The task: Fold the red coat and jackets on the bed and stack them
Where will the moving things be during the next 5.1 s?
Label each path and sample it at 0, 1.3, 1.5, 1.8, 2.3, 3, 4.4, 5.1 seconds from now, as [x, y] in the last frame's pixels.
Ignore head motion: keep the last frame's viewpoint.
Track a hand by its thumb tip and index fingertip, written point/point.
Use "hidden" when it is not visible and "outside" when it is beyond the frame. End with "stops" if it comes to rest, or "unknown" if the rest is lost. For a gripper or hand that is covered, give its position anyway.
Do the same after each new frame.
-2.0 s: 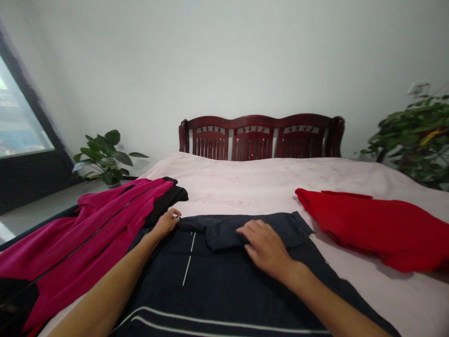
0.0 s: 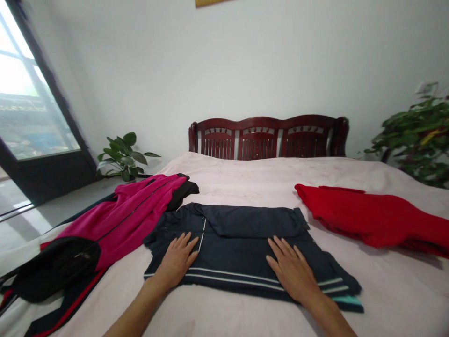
left hand: [195, 253]/[199, 239] [162, 250]/[158, 244] [160, 250]/[160, 243] [160, 250]/[161, 246] [159, 251]/[161, 247] [187, 213]/[190, 208] [194, 211]/[195, 207] [190, 201]/[190, 211]
right hand: [268, 258]/[268, 242] [272, 255]/[272, 242] [272, 255]/[271, 242] [272, 255]/[272, 242] [272, 255]/[271, 242] [215, 235]/[217, 229] [224, 230]/[220, 229] [220, 237]/[217, 228]

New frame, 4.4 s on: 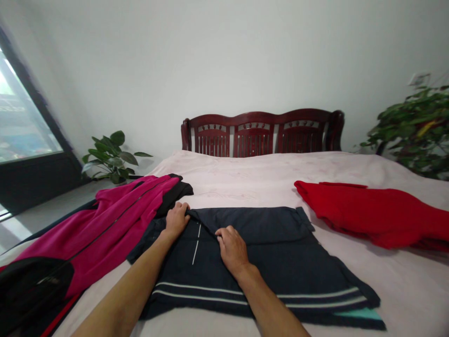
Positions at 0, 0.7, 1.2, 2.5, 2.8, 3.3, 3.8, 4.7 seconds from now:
left hand: [188, 215]/[188, 210] [182, 205]/[183, 215] [190, 208]/[186, 208] [210, 221]/[206, 211] [243, 242]/[236, 226] [207, 249]/[205, 240] [205, 269]/[198, 274] [200, 262]/[194, 271]
right hand: [221, 237]/[216, 235] [217, 245]/[213, 235] [216, 245]/[210, 243] [279, 224]/[279, 215] [251, 252]/[250, 233] [290, 253]/[289, 237] stops

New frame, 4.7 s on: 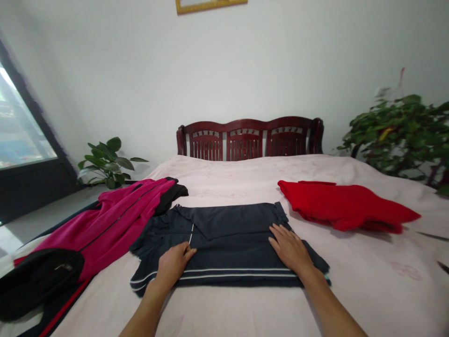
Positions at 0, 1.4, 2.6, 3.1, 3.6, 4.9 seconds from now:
navy jacket with white stripes: [229, 243] [229, 245] [224, 247] [219, 249] [214, 252] [219, 244]
left hand: [193, 249]/[188, 257] [193, 248]/[188, 257] [277, 235]/[271, 223] unknown

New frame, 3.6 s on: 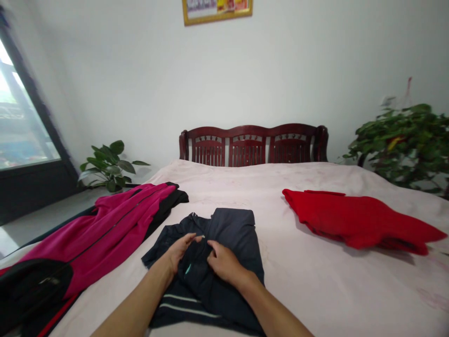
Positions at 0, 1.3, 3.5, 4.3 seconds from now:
navy jacket with white stripes: [214, 267] [221, 258] [213, 263] [215, 261]
left hand: [197, 231]/[203, 237] [239, 213]/[234, 205] [198, 216]/[213, 223] outside/[240, 300]
right hand: [209, 259]/[206, 241] [197, 299]/[192, 287] [211, 246]/[215, 227] [222, 229]/[223, 219]

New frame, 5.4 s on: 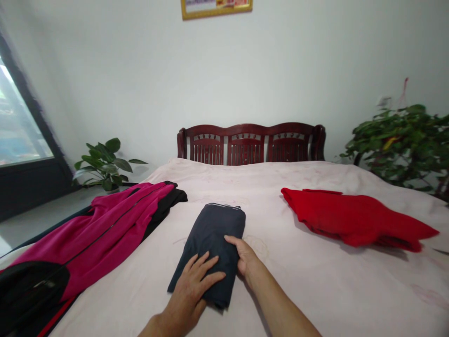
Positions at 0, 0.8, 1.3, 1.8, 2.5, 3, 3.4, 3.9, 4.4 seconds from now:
navy jacket with white stripes: [212, 248] [307, 219] [354, 204] [358, 207] stops
left hand: [199, 293]/[224, 274] [192, 266]/[192, 250] [195, 268]/[196, 253] [198, 272]/[204, 257] [200, 269]/[207, 254] stops

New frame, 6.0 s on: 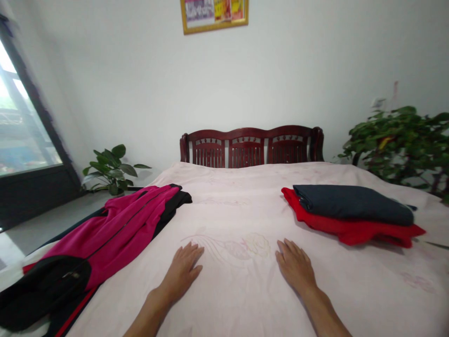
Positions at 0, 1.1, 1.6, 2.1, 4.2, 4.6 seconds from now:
magenta and black jacket: [112, 232] hidden hidden [210, 242] [238, 262] [235, 251]

